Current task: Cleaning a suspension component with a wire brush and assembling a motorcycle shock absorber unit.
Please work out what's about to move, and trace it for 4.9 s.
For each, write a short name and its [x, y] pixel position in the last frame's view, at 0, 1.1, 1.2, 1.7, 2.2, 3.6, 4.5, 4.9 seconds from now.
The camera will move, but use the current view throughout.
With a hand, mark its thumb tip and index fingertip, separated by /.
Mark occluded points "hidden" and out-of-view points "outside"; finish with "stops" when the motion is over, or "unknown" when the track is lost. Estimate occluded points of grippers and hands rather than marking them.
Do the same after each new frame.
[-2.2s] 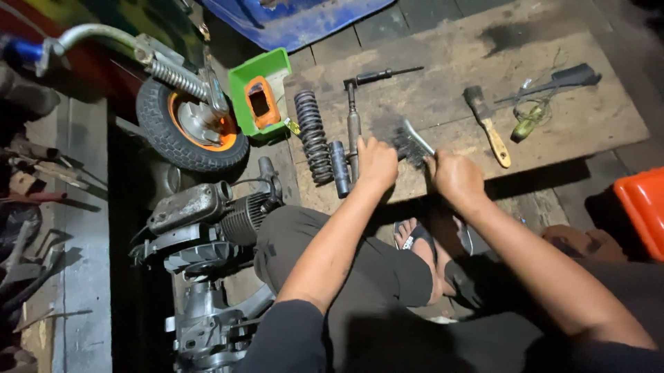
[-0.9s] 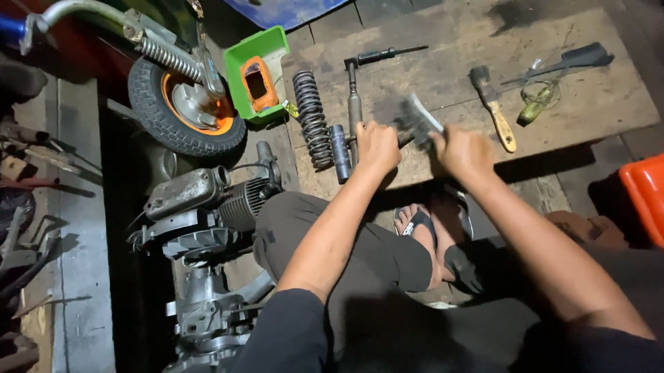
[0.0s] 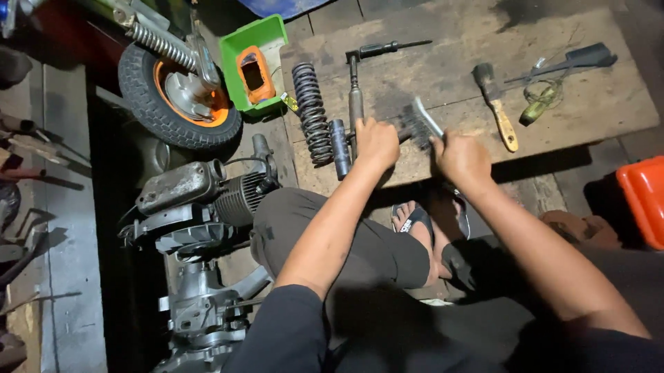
wire brush with red handle: [433, 132] [446, 118] [440, 121] [465, 98] [463, 99] [441, 112] stops
rusty metal cylinder with thin pin: [402, 136] [404, 135] [406, 133] [405, 133] [405, 132] [406, 133] [415, 133] [409, 138]
left hand: [391, 144]/[388, 143] [394, 135]/[393, 127] [397, 134]/[396, 124] [397, 133]/[394, 125] [395, 132]/[394, 127] [399, 137]/[394, 127] [403, 139]/[401, 138] [397, 147]/[397, 143]
right hand: [432, 142]/[444, 145] [452, 131]/[456, 120] [451, 130]/[454, 123] [464, 113]/[473, 104] [458, 113]/[468, 117] [443, 117]/[449, 113] [439, 123]/[443, 119] [441, 123]/[449, 121]

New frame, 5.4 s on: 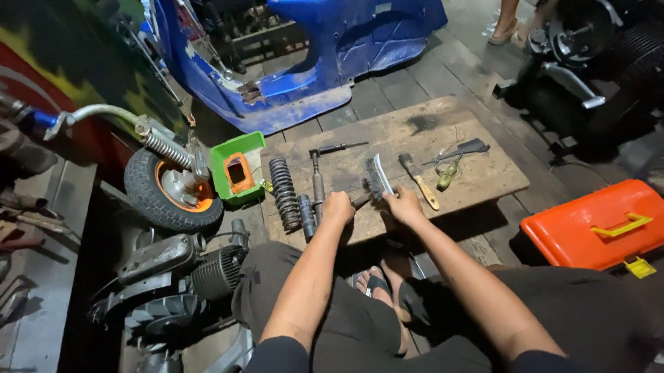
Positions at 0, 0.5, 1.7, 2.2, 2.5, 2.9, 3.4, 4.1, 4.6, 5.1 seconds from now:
wire brush with red handle: [384, 186] [382, 175] [369, 169] [379, 172] [374, 180] [375, 181] [373, 170] [369, 175] [368, 171] [373, 167]
rusty metal cylinder with thin pin: [358, 201] [359, 197] [352, 200] [356, 199] [354, 202] [357, 200] [358, 199] [358, 201] [359, 200] [346, 193]
right hand: [384, 193]/[390, 193] [381, 192]/[386, 194] [381, 199]/[373, 189] [390, 201]/[380, 190] [389, 211]/[378, 197] [392, 215]/[379, 200] [385, 202]/[378, 187] [386, 203]/[381, 192] [383, 197]/[373, 183] [386, 191]/[396, 172]

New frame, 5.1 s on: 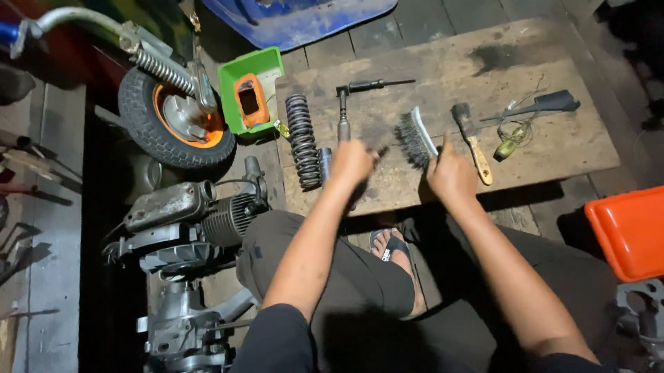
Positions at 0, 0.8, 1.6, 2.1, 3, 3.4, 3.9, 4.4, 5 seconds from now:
wire brush with red handle: [424, 146] [444, 131] [448, 137] stops
rusty metal cylinder with thin pin: [379, 154] [376, 108] [397, 135] [400, 137] [406, 135] [406, 139] [398, 141] [413, 122] [416, 124]
left hand: [371, 163]/[365, 165] [368, 122]/[375, 117] [387, 143]/[395, 126] [392, 140]/[394, 114] [380, 123]/[385, 117] [370, 117]/[379, 115] [382, 129]/[392, 127] [393, 139]/[392, 113] [414, 146]/[397, 121]
right hand: [430, 160]/[446, 136] [453, 138]/[455, 135] [393, 145]/[399, 127] [402, 147]/[403, 132] [413, 148]/[419, 133] [403, 151]/[414, 135] [395, 145]/[405, 133] [420, 123]/[442, 96] [434, 124]/[445, 97]

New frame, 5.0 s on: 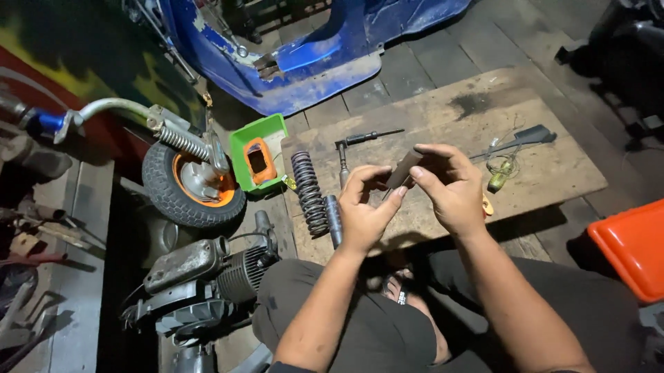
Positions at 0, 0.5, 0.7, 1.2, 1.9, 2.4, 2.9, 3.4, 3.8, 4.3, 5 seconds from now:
rusty metal cylinder with thin pin: [404, 169] [425, 153] [437, 135] [443, 47] [435, 83] [428, 121] [432, 147] [453, 143] [443, 145] [415, 192] [422, 168]
shock absorber damper body: [344, 178] [344, 178] [344, 178] [345, 194] [352, 191] [352, 188] [353, 188] [355, 189] [354, 187] [355, 190] [362, 153]
left hand: [405, 188]/[387, 168] [394, 187]/[386, 169] [365, 171]/[357, 157] [348, 202]/[329, 195] [366, 208]/[352, 194] [369, 207]/[354, 195] [370, 207]/[351, 191] [371, 212]/[351, 194] [369, 213]/[349, 205] [369, 212]/[356, 209] [380, 181]/[368, 163]
right hand: [419, 168]/[425, 145] [443, 154]/[446, 134] [454, 139]/[463, 126] [456, 66]/[479, 60] [455, 86]/[461, 56] [438, 132]/[443, 89] [435, 164]/[452, 138] [469, 139]/[466, 112] [467, 136]/[469, 119] [404, 203]/[409, 190] [425, 165]/[427, 159]

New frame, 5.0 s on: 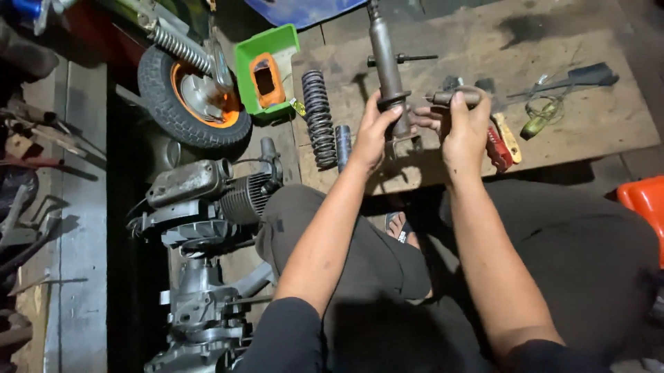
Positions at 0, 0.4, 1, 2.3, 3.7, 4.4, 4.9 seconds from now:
rusty metal cylinder with thin pin: [455, 98] [460, 101] [471, 100] [533, 90] [481, 76] [504, 102] [498, 108]
shock absorber damper body: [388, 73] [401, 75] [403, 80] [457, 133] [419, 112] [422, 145] [435, 140]
left hand: [404, 109]/[393, 88] [403, 96]/[414, 92] [402, 91]/[430, 98] [447, 152]/[468, 160] [434, 128]/[419, 126] [440, 145]/[433, 122] [449, 140]/[453, 123]
right hand: [460, 94]/[463, 88] [442, 98]/[470, 90] [451, 99]/[483, 88] [515, 83]/[554, 71] [475, 71]/[490, 66] [487, 105]/[514, 87] [480, 110]/[510, 93]

